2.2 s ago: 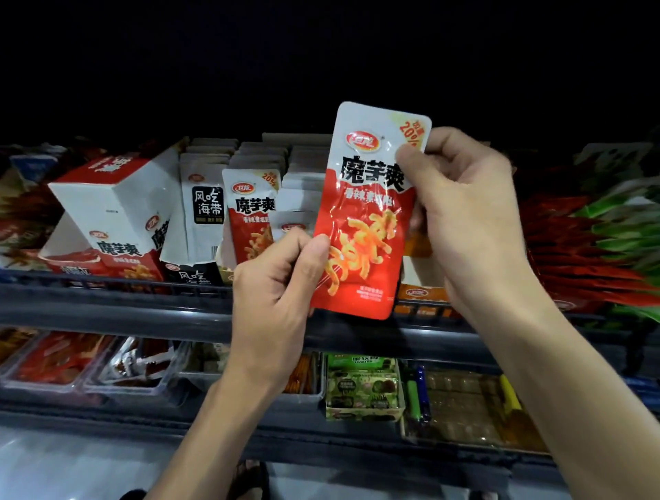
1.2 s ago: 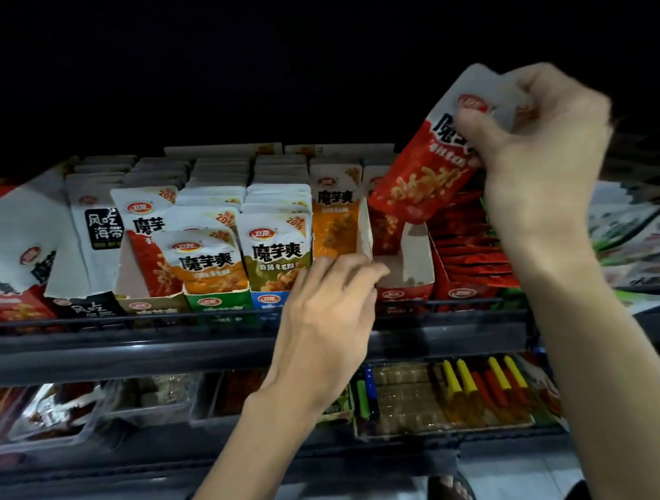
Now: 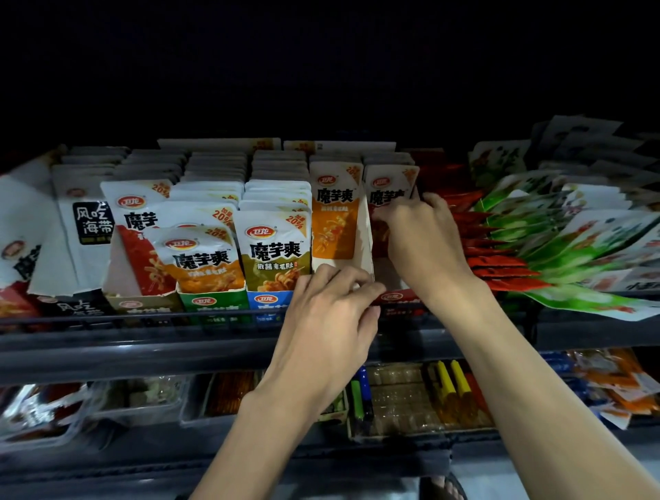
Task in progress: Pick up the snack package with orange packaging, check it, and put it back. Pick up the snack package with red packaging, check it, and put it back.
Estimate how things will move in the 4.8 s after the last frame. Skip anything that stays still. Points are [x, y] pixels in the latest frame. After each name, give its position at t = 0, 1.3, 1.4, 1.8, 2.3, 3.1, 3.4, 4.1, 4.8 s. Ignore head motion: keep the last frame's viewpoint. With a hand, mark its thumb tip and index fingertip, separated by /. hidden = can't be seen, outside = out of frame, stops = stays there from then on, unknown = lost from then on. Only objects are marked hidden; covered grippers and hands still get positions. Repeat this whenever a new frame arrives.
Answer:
red and white snack packet: [390, 206] [360, 215] stops
orange and white snack packet: [201, 265] [201, 265] [201, 265] [192, 269] [212, 169] [310, 209] [366, 164] [336, 222] [331, 219]
left hand: [373, 303]/[379, 286] [198, 258]/[191, 234] [177, 262]/[152, 234] [169, 281]/[160, 250] [157, 242]/[166, 234] [264, 258]/[262, 285] [300, 272]/[301, 265] [321, 294]/[320, 287] [321, 299]/[318, 289]
right hand: [400, 228]/[374, 211] [298, 208]/[275, 192] [260, 226]/[242, 195] [208, 249]/[209, 249] [255, 136]/[249, 137] [325, 157]/[328, 162] [394, 115]/[393, 117] [345, 193]/[345, 189] [347, 229]/[333, 213]

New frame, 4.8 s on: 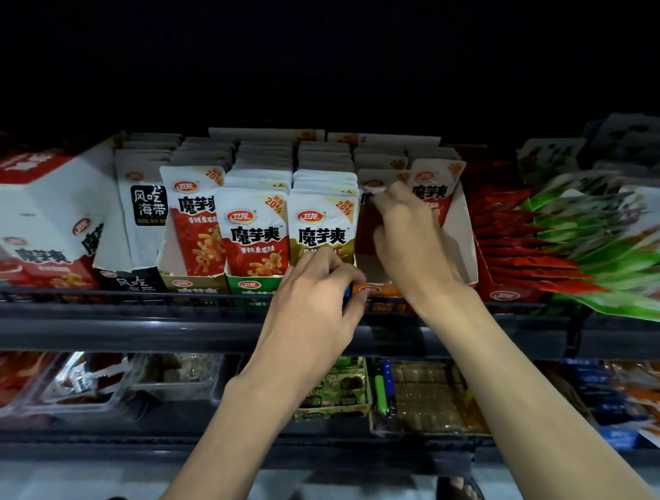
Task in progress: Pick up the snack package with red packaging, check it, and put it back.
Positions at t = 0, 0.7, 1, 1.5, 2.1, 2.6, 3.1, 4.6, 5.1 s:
red and white snack packet: [197, 220] [197, 220] [197, 220] [197, 220] [182, 215] [178, 223] [163, 130] [365, 205] [480, 158]
left hand: [363, 290]/[359, 280] [363, 293]/[359, 281] [353, 288]/[356, 274] [191, 258]/[172, 239] [179, 262]/[172, 271] [178, 248]/[143, 223] [116, 204]/[141, 241] [339, 252]/[337, 266] [412, 301]/[416, 272]
right hand: [389, 223]/[375, 206] [382, 238]/[367, 194] [396, 211]/[379, 176] [272, 221]/[257, 202] [205, 198]/[194, 159] [203, 190]/[190, 174] [200, 55]/[217, 45] [388, 137]/[384, 132] [510, 116]/[513, 110]

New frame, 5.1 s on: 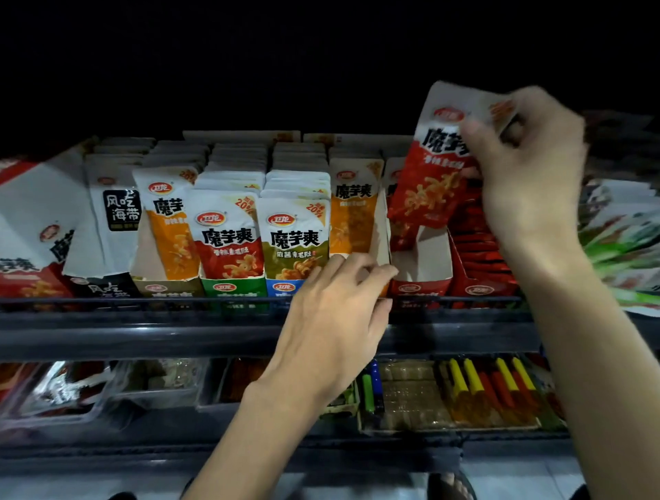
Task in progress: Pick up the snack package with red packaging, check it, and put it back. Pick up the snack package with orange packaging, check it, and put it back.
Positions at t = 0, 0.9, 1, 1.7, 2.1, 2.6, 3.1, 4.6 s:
red and white snack packet: [443, 155] [403, 213] [399, 208] stops
orange and white snack packet: [171, 221] [171, 221] [171, 221] [171, 221] [171, 221] [171, 221] [161, 224] [281, 216]
left hand: [385, 298]/[389, 269] [389, 301]/[390, 273] [389, 302]/[391, 272] [379, 290]/[388, 268] [228, 236]/[241, 222] [153, 256]/[161, 259] [132, 257]/[148, 261] [240, 242]/[226, 283]
right hand: [470, 112]/[474, 106] [428, 196]/[422, 180] [419, 201]/[411, 191] [411, 199]/[395, 183] [331, 180]/[313, 175] [163, 209]/[157, 170] [177, 196]/[150, 161] [289, 131]/[274, 141]

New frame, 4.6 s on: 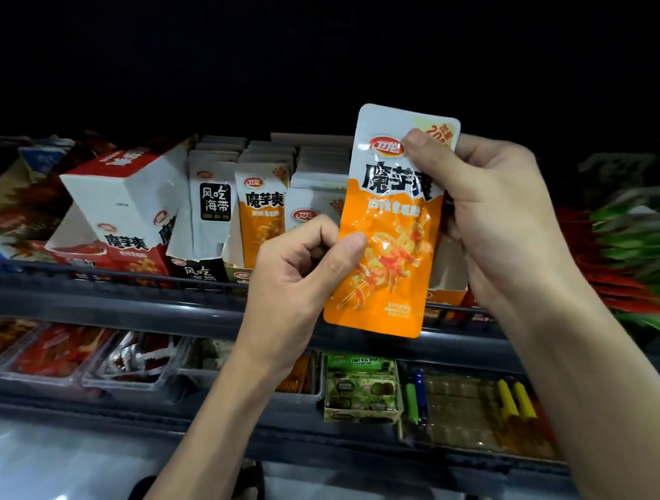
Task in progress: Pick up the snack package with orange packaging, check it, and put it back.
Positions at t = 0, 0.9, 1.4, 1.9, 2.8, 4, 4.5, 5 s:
orange and white snack packet: [392, 221] [508, 162] [433, 223] [428, 220] [429, 214] [431, 207] stops
orange and white snack packet: [263, 211] [263, 211] [263, 211] [263, 211] [263, 211] [254, 215] [227, 193] [310, 174]
left hand: [357, 242]/[340, 278] [412, 287]/[409, 277] [412, 286]/[411, 279] [411, 290]/[412, 276] [403, 282]/[409, 276] [230, 247]/[238, 246] [226, 217]/[195, 192] [260, 209]/[264, 245]
right hand: [415, 141]/[396, 150] [547, 120]/[552, 116] [449, 194]/[447, 183] [461, 208]/[459, 175] [460, 197]/[439, 177] [262, 179]/[252, 160] [239, 128]/[229, 120] [377, 93]/[365, 93]

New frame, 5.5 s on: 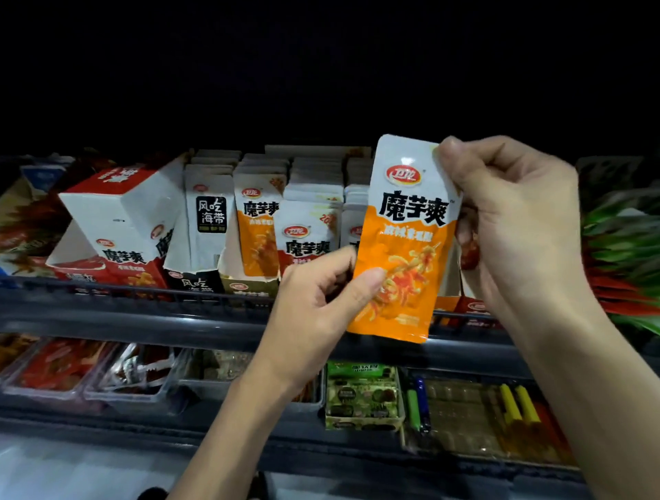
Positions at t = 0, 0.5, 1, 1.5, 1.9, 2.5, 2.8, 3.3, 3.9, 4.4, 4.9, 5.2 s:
orange and white snack packet: [404, 239] [435, 243] [536, 156] [428, 222] [423, 230] [420, 220] [411, 228] [411, 228] [411, 228] [411, 228] [411, 228] hidden
orange and white snack packet: [260, 222] [260, 222] [260, 222] [260, 222] [260, 222] [260, 222] [260, 222] [260, 222] [244, 227] [187, 138] [385, 191] [433, 236]
left hand: [381, 274]/[380, 296] [410, 272]/[384, 307] [409, 274]/[407, 280] [411, 293]/[408, 291] [414, 290]/[409, 283] [410, 291]/[408, 284] [369, 261]/[378, 263] [235, 247]/[241, 247] [231, 257]/[238, 260] [209, 206]/[173, 178] [297, 231]/[313, 233] [395, 267]/[382, 302]
right hand: [454, 147]/[445, 171] [453, 183]/[452, 169] [554, 129]/[554, 129] [441, 206]/[443, 180] [446, 198]/[448, 180] [436, 247]/[420, 223] [436, 207]/[414, 197] [245, 186]/[239, 151] [256, 185]/[237, 165] [215, 86]/[221, 80] [431, 125]/[437, 103] [456, 161]/[465, 141]

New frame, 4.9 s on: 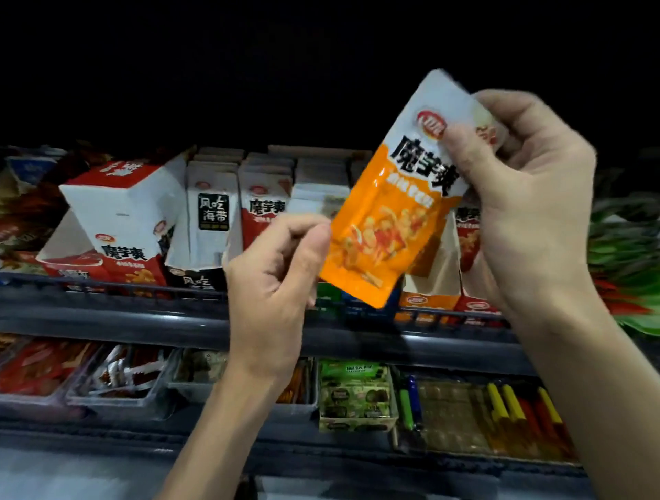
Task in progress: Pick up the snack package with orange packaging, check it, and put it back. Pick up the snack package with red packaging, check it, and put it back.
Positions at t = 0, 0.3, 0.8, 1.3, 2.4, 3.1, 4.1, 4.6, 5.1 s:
orange and white snack packet: [407, 191] [444, 236] [469, 234] [463, 206] [422, 236] [417, 228] [424, 224] stops
left hand: [321, 227]/[336, 230] [411, 265]/[398, 298] [435, 260]/[429, 290] [428, 254]/[430, 278] [409, 291]/[408, 288] [411, 291]/[410, 289] [378, 266]/[388, 265] [254, 249]/[261, 256] [242, 250]/[247, 257]
right hand: [451, 129]/[456, 110] [470, 164]/[478, 147] [485, 185]/[483, 164] [475, 154]/[495, 127] [439, 233]/[438, 197] [438, 248]/[425, 213] [444, 216]/[426, 209] [276, 201]/[267, 165] [267, 193]/[249, 166]

